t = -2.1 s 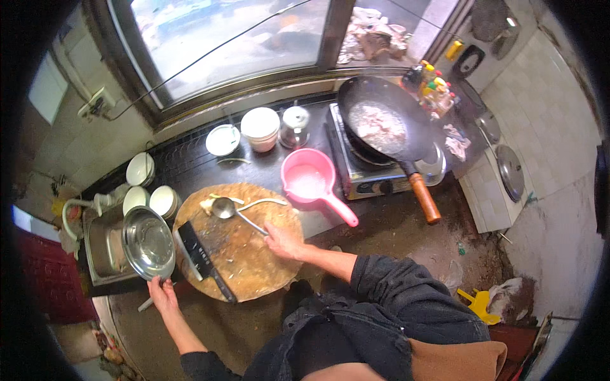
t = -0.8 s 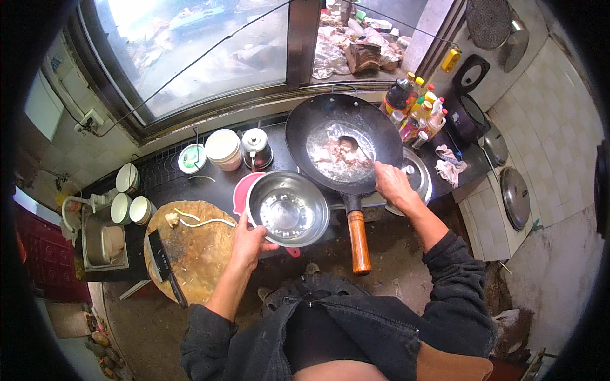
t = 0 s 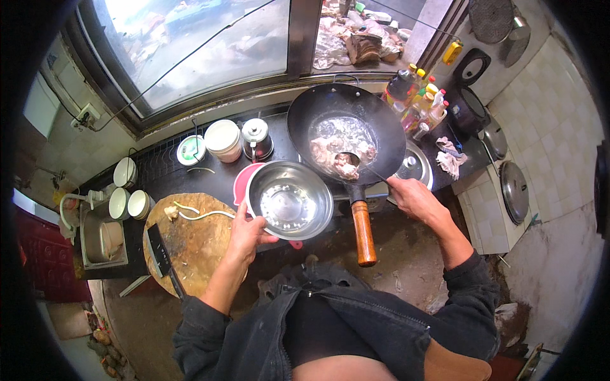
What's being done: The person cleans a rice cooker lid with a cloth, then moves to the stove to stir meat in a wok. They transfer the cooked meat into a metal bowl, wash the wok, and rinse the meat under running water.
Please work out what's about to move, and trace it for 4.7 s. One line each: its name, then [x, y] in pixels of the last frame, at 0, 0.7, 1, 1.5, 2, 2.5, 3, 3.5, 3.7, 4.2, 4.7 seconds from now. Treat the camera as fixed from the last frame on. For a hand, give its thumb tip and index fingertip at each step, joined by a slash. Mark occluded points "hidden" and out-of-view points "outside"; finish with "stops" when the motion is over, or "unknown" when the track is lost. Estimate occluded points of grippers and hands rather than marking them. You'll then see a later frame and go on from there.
steel mixing bowl: [290, 200] [297, 205] [294, 214] [292, 206] [291, 205] [294, 208] [290, 202] [295, 205] [300, 207] stops
metal ladle: [367, 169] [338, 188] [331, 179] [383, 156] [361, 172] [369, 143] [345, 154] [358, 170] [362, 173] [375, 150] [364, 167]
pile of meat pieces: [335, 158] [308, 186] [296, 220] [294, 212] [292, 210] [295, 215] [292, 207] [294, 210] [300, 214] stops
left hand: [265, 222]/[255, 196] [274, 226]/[264, 200] [271, 237]/[259, 210] [269, 233]/[258, 208] [270, 230]/[259, 205] [273, 235]/[259, 209] [272, 227]/[256, 203] [276, 229]/[261, 205] [280, 232]/[264, 205] stops
right hand: [395, 190]/[394, 188] [381, 210]/[371, 198] [384, 209]/[378, 195] [403, 178]/[403, 176] [395, 192]/[389, 188] [392, 163]/[389, 158] [370, 170]/[370, 169] [384, 186]/[383, 187] [395, 194]/[390, 195] [402, 173]/[401, 169] [391, 181]/[389, 180]

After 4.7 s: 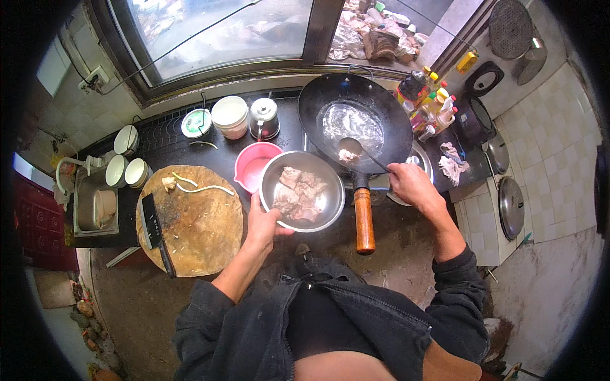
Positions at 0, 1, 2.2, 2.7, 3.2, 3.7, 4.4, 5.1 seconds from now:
steel mixing bowl: [301, 191] [246, 206] [192, 207] stops
metal ladle: [369, 157] [275, 203] [166, 214] [161, 210] stops
pile of meat pieces: [299, 194] [245, 211] [195, 209] stops
left hand: [279, 215]/[267, 187] [228, 237]/[217, 215] [174, 238]/[171, 232] [359, 212]/[363, 216] [353, 227]/[355, 232] [141, 289]/[145, 286] [110, 325]/[112, 325] [78, 260]/[80, 260]
right hand: [395, 174]/[393, 173] [324, 240]/[315, 235] [245, 256]/[244, 259] [372, 203]/[347, 206] [345, 213]/[326, 208] [161, 266]/[163, 271] [110, 219]/[110, 215] [117, 201]/[120, 206]

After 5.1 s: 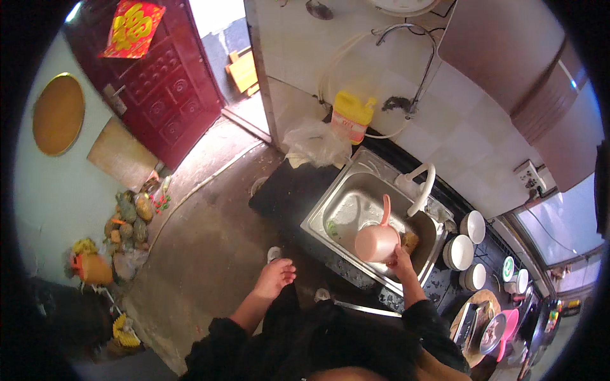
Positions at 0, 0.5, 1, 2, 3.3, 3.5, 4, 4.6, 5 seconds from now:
peach plastic water scoop: [376, 242] [360, 225] [291, 31] outside stops
left hand: [287, 261]/[289, 263] [304, 215]/[305, 211] [248, 99]/[251, 86] [243, 148]/[248, 146] [331, 158]/[328, 152] [363, 207]/[359, 206] [465, 321]/[464, 320] [506, 371]/[495, 380] [521, 362]/[518, 365]
right hand: [396, 244]/[391, 249] [380, 241]/[373, 242] [327, 27]/[314, 35] [309, 5]/[309, 8] [343, 347]/[342, 344] [349, 364]/[348, 361] outside outside [519, 359]/[515, 355]

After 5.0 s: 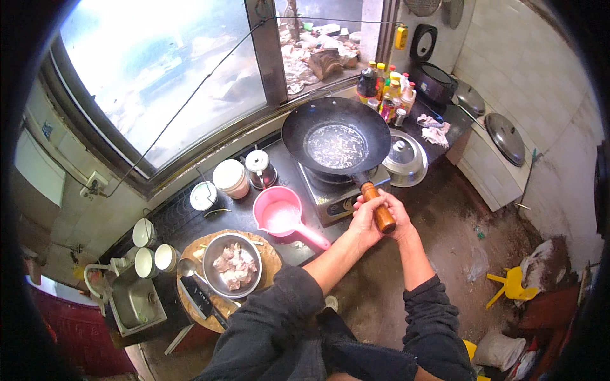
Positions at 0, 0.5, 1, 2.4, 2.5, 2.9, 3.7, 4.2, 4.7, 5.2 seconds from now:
black wok with wooden handle: [336, 136] [320, 143] [179, 252] [93, 318] [93, 316] [100, 316] [97, 308] stops
yellow-brown dishcloth: [155, 290] [155, 290] [155, 290] [155, 290] [155, 290] [155, 290] [186, 284] [137, 309] [156, 316] [128, 312]
left hand: [381, 194]/[386, 199] [328, 212]/[319, 217] [222, 352]/[221, 344] [119, 357]/[119, 354] [119, 357]/[119, 355] [123, 362]/[126, 359] stops
right hand: [383, 189]/[363, 198] [325, 202]/[316, 209] [212, 339]/[211, 337] [114, 353]/[118, 364] [113, 354]/[118, 364] [128, 281]/[129, 284] [174, 285]/[172, 276] [134, 310]/[131, 303] [149, 319]/[150, 318] [127, 315]/[123, 308]

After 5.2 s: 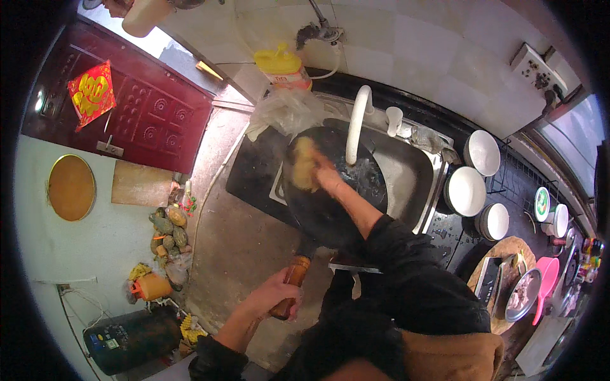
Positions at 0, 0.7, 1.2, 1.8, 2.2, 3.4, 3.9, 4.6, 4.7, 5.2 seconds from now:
black wok with wooden handle: [334, 186] [329, 197] [328, 197] [330, 194] [327, 197] [329, 191] [330, 189] [340, 189] [337, 190] [333, 185]
yellow-brown dishcloth: [304, 164] [347, 205] [327, 229] [344, 202] [321, 225] [369, 189] [337, 169] [300, 177] [306, 213] [373, 178]
left hand: [300, 296]/[302, 279] [301, 293]/[303, 277] [301, 292]/[302, 279] [304, 291]/[306, 275] [304, 291]/[305, 278] [302, 291]/[304, 277] [305, 291]/[307, 276] [305, 290]/[307, 274] [299, 289]/[300, 273] [271, 281]/[272, 261]
right hand: [314, 179]/[310, 160] [352, 208]/[348, 202] [332, 222]/[320, 217] [352, 205]/[352, 199] [328, 220]/[316, 212] [366, 196]/[370, 190] [331, 167]/[331, 159] [307, 182]/[302, 168] [315, 214]/[300, 203] [400, 161]/[404, 139]

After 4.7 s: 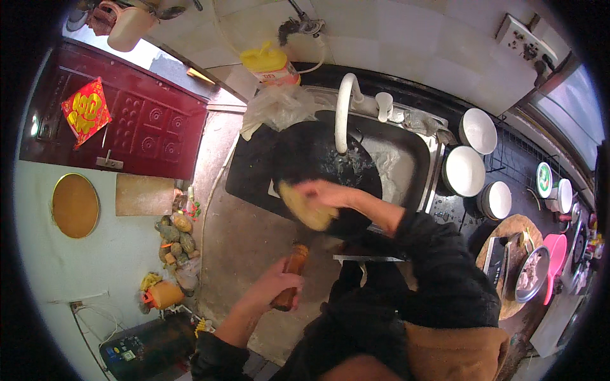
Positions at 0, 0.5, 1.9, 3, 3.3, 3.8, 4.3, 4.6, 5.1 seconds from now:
steel mixing bowl: [532, 274] [532, 274] [532, 274] [532, 274] [532, 274] [532, 274] [532, 274] [532, 274] [524, 262]
pile of meat pieces: [528, 273] [528, 273] [528, 273] [528, 273] [528, 273] [528, 273] [528, 273] [528, 273] [520, 261]
black wok with wooden handle: [327, 179] [317, 172] [255, 275] hidden hidden hidden hidden hidden hidden
yellow-brown dishcloth: [306, 207] [370, 167] stops
left hand: [302, 281]/[302, 266] [272, 276]/[273, 256] [297, 336]/[280, 326] [507, 370]/[524, 351] [536, 342]/[545, 326] [564, 302]/[566, 292] [562, 306]/[560, 299] [501, 325]/[499, 326] [420, 346]/[420, 340]
right hand: [314, 207]/[299, 197] [395, 146]/[396, 124] [282, 353]/[271, 335] [514, 366]/[522, 350] [542, 334]/[543, 325] [568, 294]/[566, 291] [556, 296]/[552, 291] [526, 277]/[521, 272] [525, 283]/[522, 276]

